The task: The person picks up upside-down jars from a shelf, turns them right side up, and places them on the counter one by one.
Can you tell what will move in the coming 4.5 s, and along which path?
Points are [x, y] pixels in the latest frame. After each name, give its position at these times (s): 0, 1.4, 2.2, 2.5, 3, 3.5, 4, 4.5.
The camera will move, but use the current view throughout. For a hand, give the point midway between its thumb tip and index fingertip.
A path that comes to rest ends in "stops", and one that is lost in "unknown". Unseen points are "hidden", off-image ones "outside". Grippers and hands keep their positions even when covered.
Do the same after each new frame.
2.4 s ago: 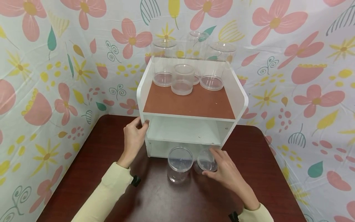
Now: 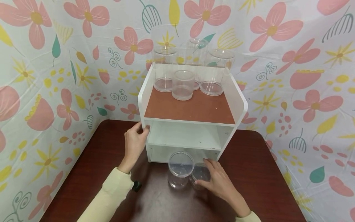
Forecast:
right hand: [205, 170] [223, 114] [207, 87] [201, 83] [195, 78] [189, 80] [189, 79] [194, 80]

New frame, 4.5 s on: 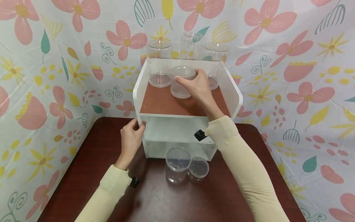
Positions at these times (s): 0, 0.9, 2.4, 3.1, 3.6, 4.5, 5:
small frosted plastic jar with lid: [183, 82] [201, 93] [223, 132] [214, 139] [208, 143] [202, 148] [199, 149]
left hand: [151, 121] [151, 121] [150, 120] [151, 121] [150, 121] [161, 137] [179, 149]
right hand: [189, 75] [211, 84] [236, 127] [230, 136] [223, 140] [216, 144] [213, 146]

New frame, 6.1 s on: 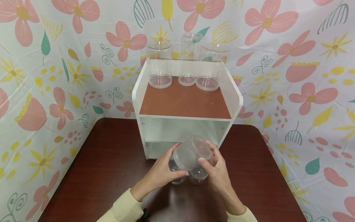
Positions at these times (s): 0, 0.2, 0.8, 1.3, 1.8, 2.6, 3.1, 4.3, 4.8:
small frosted plastic jar with lid: [192, 153] [192, 153] [185, 152] [174, 146] [158, 143] [148, 145] [145, 147] [152, 164] [155, 167]
left hand: [190, 157] [190, 157] [183, 155] [172, 149] [157, 145] [145, 144] [144, 144] [155, 159] [159, 163]
right hand: [206, 150] [206, 150] [217, 143] [235, 134] [231, 128] stops

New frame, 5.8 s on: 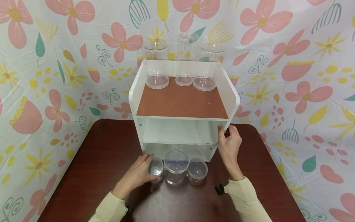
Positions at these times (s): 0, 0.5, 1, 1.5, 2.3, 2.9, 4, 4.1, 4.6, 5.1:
left hand: [162, 167] [162, 166] [161, 161] [159, 143] [170, 100] [157, 61] [155, 47] [155, 47] [156, 46] [159, 47]

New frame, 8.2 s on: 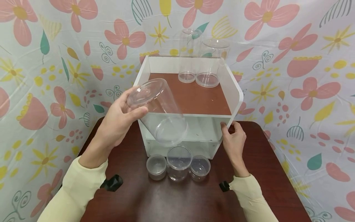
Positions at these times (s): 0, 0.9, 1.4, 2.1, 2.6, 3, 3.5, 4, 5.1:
tall wide clear plastic jar with lid: [160, 112] [163, 132] [165, 137] [173, 141] [175, 144] [176, 145] [178, 146] [185, 150] [215, 148]
left hand: [150, 96] [153, 120] [155, 125] [161, 130] [163, 133] [163, 135] [162, 138] [159, 139] [146, 122]
right hand: [230, 123] [231, 125] [231, 134] [202, 152] [195, 157] [193, 157] [195, 158] [205, 156] [241, 145]

